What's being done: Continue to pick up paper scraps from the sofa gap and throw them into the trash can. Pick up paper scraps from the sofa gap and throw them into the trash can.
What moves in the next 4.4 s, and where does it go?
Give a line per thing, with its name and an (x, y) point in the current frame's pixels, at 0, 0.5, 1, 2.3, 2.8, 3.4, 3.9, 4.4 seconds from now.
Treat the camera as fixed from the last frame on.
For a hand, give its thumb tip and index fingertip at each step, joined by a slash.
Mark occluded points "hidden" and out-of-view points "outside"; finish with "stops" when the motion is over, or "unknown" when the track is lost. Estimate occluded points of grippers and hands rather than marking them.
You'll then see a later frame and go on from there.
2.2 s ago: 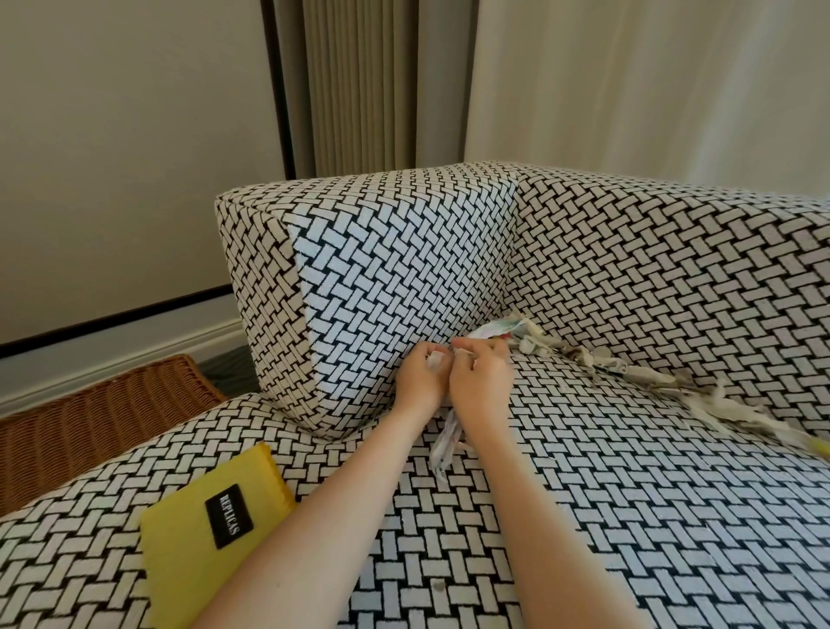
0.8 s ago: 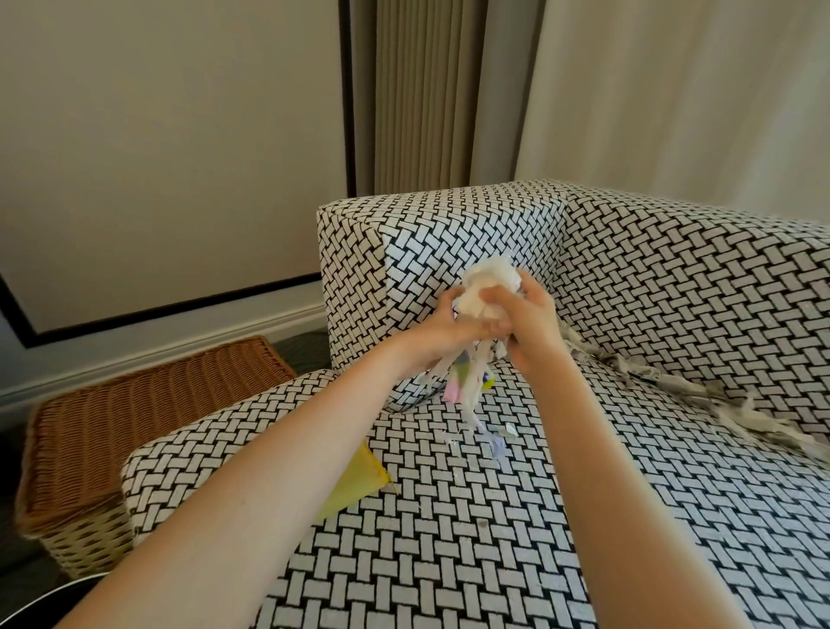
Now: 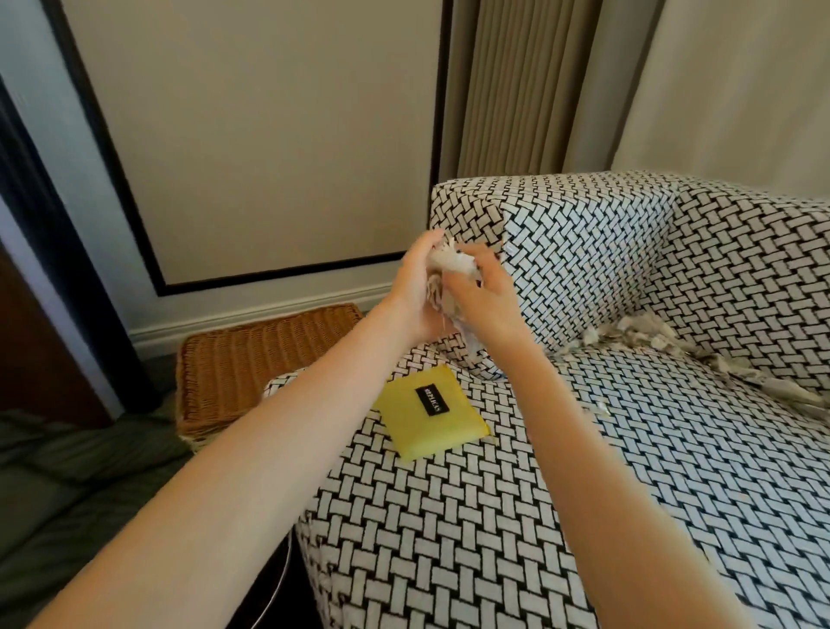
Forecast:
large wad of white paper scraps: (449, 270) (227, 370) (182, 496) hidden (233, 538) hidden hidden hidden
left hand: (450, 236)/(479, 267) (245, 350)/(273, 361) (191, 457)/(214, 467) (466, 307)/(479, 313) (561, 415)/(553, 403) (559, 344)/(566, 341) (561, 341)/(568, 340) (567, 332)/(577, 333)
right hand: (449, 273)/(443, 252) (241, 370)/(234, 362) (189, 477)/(186, 473) (466, 330)/(462, 334) (585, 413)/(587, 399) (562, 354)/(571, 349) (590, 342)/(585, 343) (592, 329)/(601, 325)

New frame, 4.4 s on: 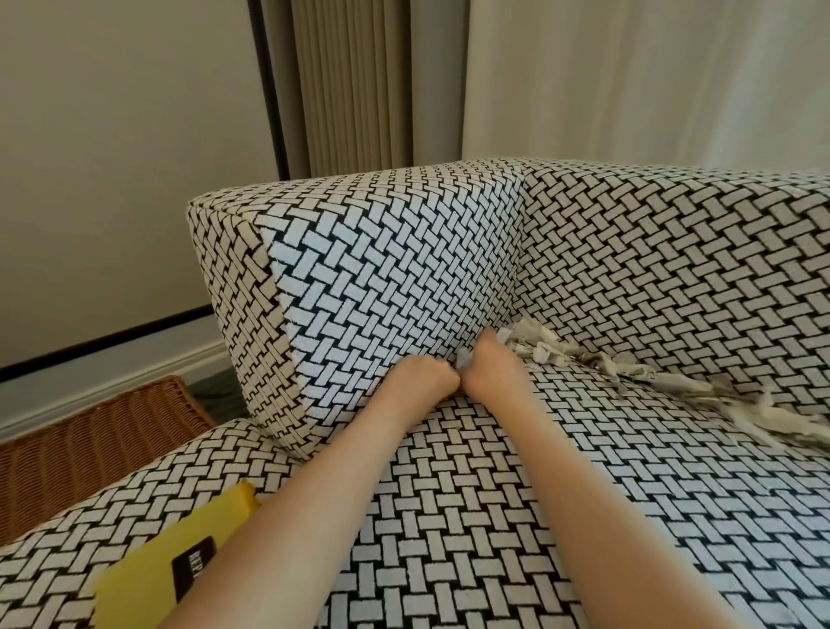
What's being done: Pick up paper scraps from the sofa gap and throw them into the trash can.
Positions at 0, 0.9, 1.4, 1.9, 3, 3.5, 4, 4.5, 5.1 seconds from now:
bunch of small white paper scraps: (467, 357) (477, 344) (453, 395) (420, 403) (401, 416) (405, 417) (404, 419) (406, 419) (409, 415)
left hand: (435, 367)/(450, 363) (443, 371)/(449, 353) (445, 351)/(471, 348) (417, 380)/(424, 380) (400, 391)/(401, 394) (403, 394)/(402, 391) (402, 392)/(402, 394) (404, 394)/(400, 396) (403, 386)/(407, 390)
right hand: (466, 354)/(477, 345) (484, 342)/(480, 340) (440, 385)/(444, 389) (462, 349)/(444, 337) (463, 350)/(460, 353) (430, 380)/(461, 363) (463, 358)/(469, 352) (473, 354)/(472, 349) (481, 352)/(487, 347)

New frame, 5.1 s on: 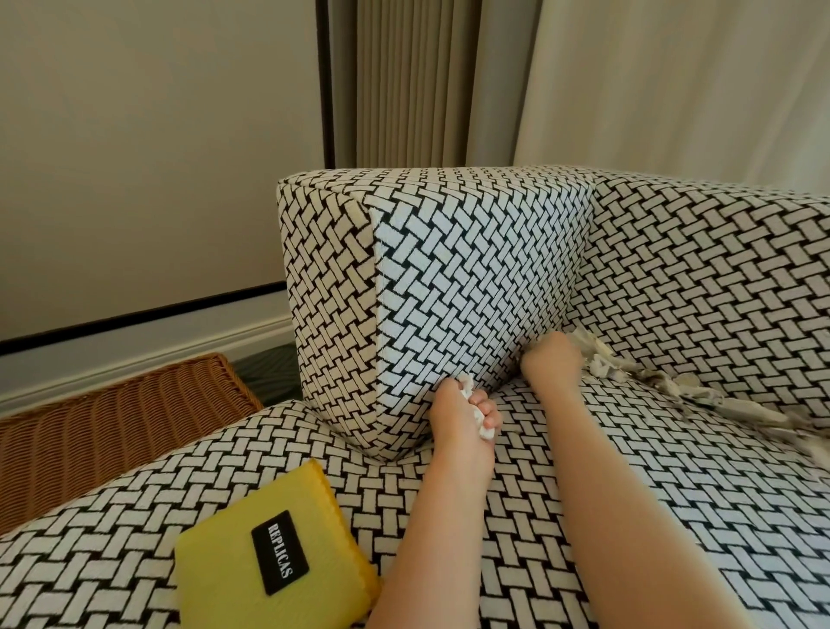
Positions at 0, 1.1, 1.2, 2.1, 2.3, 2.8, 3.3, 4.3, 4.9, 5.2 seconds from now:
bunch of small white paper scraps: (477, 412) (494, 421) (489, 424) (478, 427) (466, 428) (487, 420) (479, 432) (496, 431) (492, 438) (491, 437)
left hand: (461, 384)/(469, 388) (490, 393)/(506, 392) (484, 394)/(504, 388) (485, 402)/(494, 394) (471, 415)/(479, 398) (466, 370)/(484, 383) (460, 388)/(476, 385) (470, 369)/(487, 384) (477, 381)/(475, 389) (479, 378)/(476, 389)
right hand: (534, 359)/(539, 355) (543, 385)/(534, 404) (535, 387)/(534, 423) (528, 424)/(532, 427) (504, 427)/(507, 421) (491, 355)/(487, 361) (498, 374)/(500, 377) (492, 374)/(478, 379) (522, 360)/(523, 357) (554, 350)/(556, 349)

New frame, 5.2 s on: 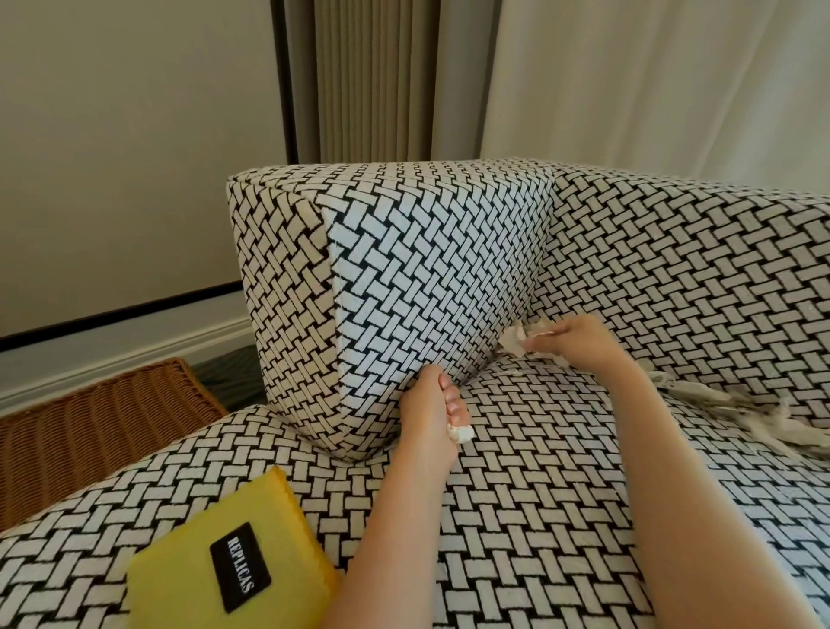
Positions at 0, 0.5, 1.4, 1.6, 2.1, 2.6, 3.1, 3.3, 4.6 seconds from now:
bunch of small white paper scraps: (459, 432) (461, 435) (462, 433) (464, 427) (504, 372) (507, 373) (508, 376) (510, 374) (561, 311)
left hand: (447, 374)/(443, 385) (446, 373)/(444, 385) (447, 369)/(450, 384) (453, 370)/(450, 381) (484, 350)/(499, 346) (497, 335)/(490, 342) (497, 333)/(495, 339) (500, 334)/(495, 339) (585, 292)/(574, 298)
right hand: (518, 342)/(521, 341) (486, 352)/(489, 353) (471, 372)/(478, 365) (481, 362)/(481, 362) (487, 356)/(488, 360) (527, 324)/(533, 312) (528, 330)/(527, 325) (533, 316)/(537, 325) (544, 279)/(548, 280)

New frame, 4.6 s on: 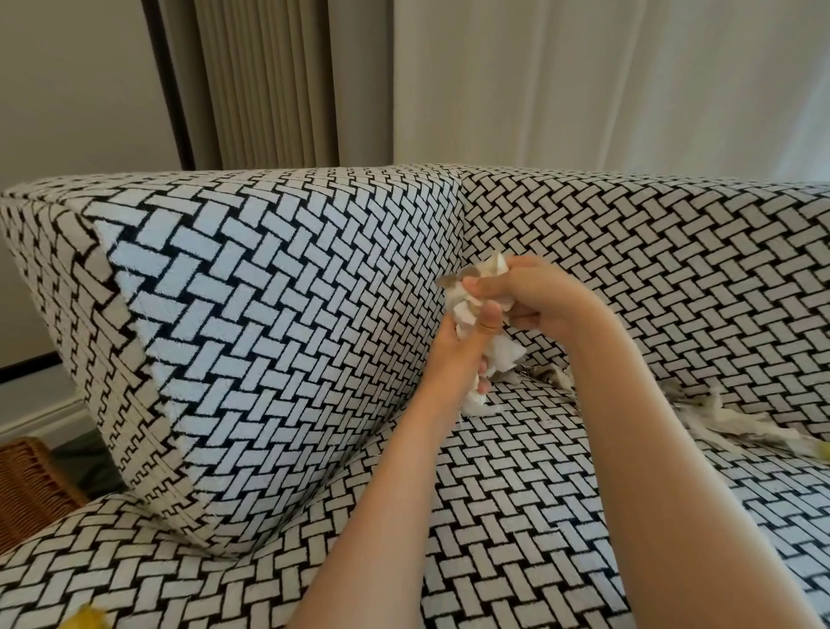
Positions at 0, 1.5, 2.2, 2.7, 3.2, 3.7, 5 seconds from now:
bunch of small white paper scraps: (480, 324) (471, 378) (446, 389) (472, 408) (469, 448) (416, 434) hidden
left hand: (499, 301)/(495, 307) (482, 384)/(469, 379) (447, 355)/(459, 342) (481, 418)/(485, 410) (546, 518)/(483, 422) (433, 413)/(445, 429) unknown
right hand: (457, 289)/(463, 291) (511, 381)/(525, 396) (478, 409)/(485, 401) (465, 353)/(464, 342) (472, 399)/(469, 402) (442, 406)/(431, 429) unknown

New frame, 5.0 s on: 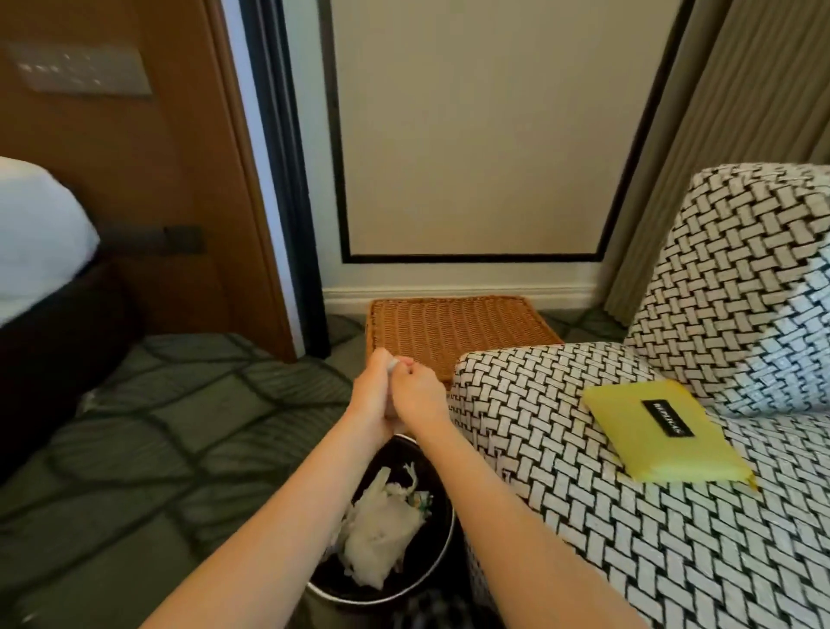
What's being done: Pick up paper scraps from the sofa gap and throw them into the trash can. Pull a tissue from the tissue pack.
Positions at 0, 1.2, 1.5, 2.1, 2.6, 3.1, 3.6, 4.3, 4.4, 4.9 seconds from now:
bunch of small white paper scraps: (393, 367) (385, 502) (385, 502) (385, 502) (385, 502) (385, 502) (385, 502) hidden hidden hidden
yellow pouch with black label: (667, 432) (667, 432) (667, 432) (683, 426) (691, 399) (736, 375) (741, 376) (701, 379) stops
small gray coin-like piece: hidden hidden (511, 388) (799, 408) (758, 368) hidden hidden hidden hidden hidden
left hand: (398, 361)/(414, 369) (387, 425)/(396, 423) (469, 334)/(486, 336) (705, 481)/(702, 355) (755, 457)/(706, 323) (810, 416)/(728, 307) outside/(711, 309) outside outside outside
right hand: (402, 361)/(394, 370) (407, 425)/(384, 430) (476, 385)/(450, 373) (790, 422)/(738, 374) (773, 371)/(714, 360) outside/(807, 341) (811, 407)/(798, 370) outside outside outside

